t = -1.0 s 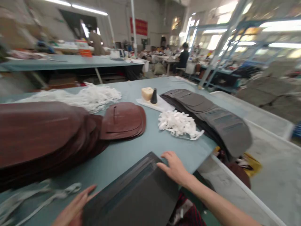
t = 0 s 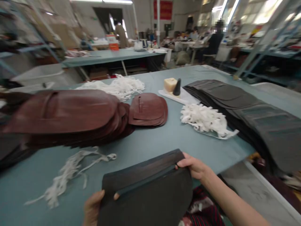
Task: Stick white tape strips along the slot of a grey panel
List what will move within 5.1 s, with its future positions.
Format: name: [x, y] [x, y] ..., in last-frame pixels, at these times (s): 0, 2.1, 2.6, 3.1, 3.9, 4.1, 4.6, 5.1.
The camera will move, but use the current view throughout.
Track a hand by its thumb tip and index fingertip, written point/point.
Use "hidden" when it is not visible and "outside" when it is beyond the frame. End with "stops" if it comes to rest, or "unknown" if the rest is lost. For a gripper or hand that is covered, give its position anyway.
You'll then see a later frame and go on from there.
white tape strip: hidden hidden hidden [190, 132] [129, 184] [138, 181] [132, 162] [137, 157]
left hand: [106, 195]/[115, 192] [188, 144]/[194, 138] unknown
right hand: [181, 166]/[175, 160] [197, 144]/[195, 144] [217, 131]/[216, 127] unknown

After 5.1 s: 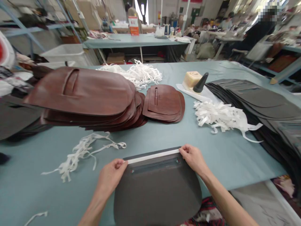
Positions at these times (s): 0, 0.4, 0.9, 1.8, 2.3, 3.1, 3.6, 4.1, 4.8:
grey slotted panel: [158, 190] [158, 190] [158, 190] [148, 192] [148, 195] [151, 198] [153, 200] [143, 195] [144, 197]
white tape strip: [153, 156] [152, 156] [150, 156] [148, 160] stops
small tangle of white tape strips: [79, 153] [79, 153] [79, 153] [79, 153] [79, 153] [79, 153] [79, 153] [79, 153] [72, 158]
left hand: [127, 161]/[125, 167] [126, 161]/[125, 167] [126, 162]/[124, 164] [132, 166]/[135, 159] [128, 159]/[135, 150] [131, 163]/[137, 154] [133, 164]/[140, 156] [129, 165]/[133, 161] [105, 149]/[110, 144]
right hand: [181, 150]/[182, 154] [181, 150]/[182, 154] [181, 150]/[182, 152] [145, 155]/[149, 156] [141, 155]/[136, 154] [177, 165]/[172, 166] [171, 171]/[166, 165] [168, 156]/[172, 158] [128, 149]/[131, 152]

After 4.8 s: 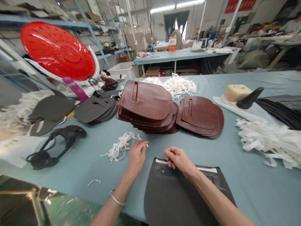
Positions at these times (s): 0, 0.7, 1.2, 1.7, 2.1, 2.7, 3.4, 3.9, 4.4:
white tape strip: hidden [159, 156] [167, 156] [166, 159] [162, 155] [165, 157] [161, 158] [158, 158] [160, 164]
small tangle of white tape strips: [121, 146] [127, 151] [133, 149] [135, 150] stops
left hand: [144, 146]/[147, 143] [149, 151]/[153, 147] [147, 146]/[152, 141] [160, 156]/[160, 158] [145, 146]/[145, 146] [159, 159]/[156, 151] [161, 158]/[154, 152] [153, 151]/[152, 152] [156, 157]/[156, 156]
right hand: [165, 152]/[166, 156] [165, 161]/[167, 162] [176, 162]/[176, 163] [172, 160]/[174, 164] [171, 160]/[173, 164] [174, 162]/[176, 166] [168, 163]/[168, 167] [166, 164]/[167, 169] [161, 153]/[160, 154]

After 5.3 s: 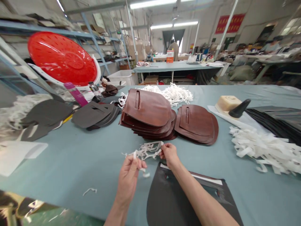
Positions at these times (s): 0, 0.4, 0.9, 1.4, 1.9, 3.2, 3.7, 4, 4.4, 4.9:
white tape strip: [139, 163] [151, 159] [209, 205] [197, 189] [196, 187] [205, 188] [203, 188] [199, 184] stops
small tangle of white tape strips: [147, 151] [141, 154] [141, 157] stops
right hand: [159, 145]/[161, 148] [153, 150]/[152, 153] [208, 206]/[206, 210] [218, 197]/[219, 203] [221, 199]/[222, 206] [227, 203]/[226, 205] [226, 201]/[222, 199] [204, 202]/[194, 189] [225, 200]/[220, 200] [225, 203]/[224, 205]

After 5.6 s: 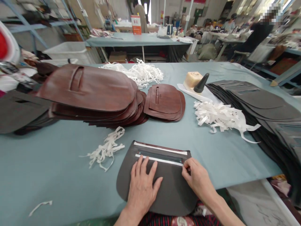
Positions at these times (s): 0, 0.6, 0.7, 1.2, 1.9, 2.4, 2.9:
white tape strip: [159, 160] [157, 161] [156, 161] [142, 181] [154, 171] [154, 168] [156, 166]
left hand: [159, 176]/[156, 162] [160, 176]/[156, 162] [159, 176]/[157, 163] [137, 161]/[139, 158] [135, 166]/[133, 173] [130, 165]/[130, 170] [130, 165]/[130, 169]
right hand: [185, 166]/[185, 169] [182, 168]/[183, 171] [177, 170]/[177, 172] [164, 200]/[164, 201] [175, 170]/[174, 174] [179, 166]/[181, 171] [182, 166]/[183, 169]

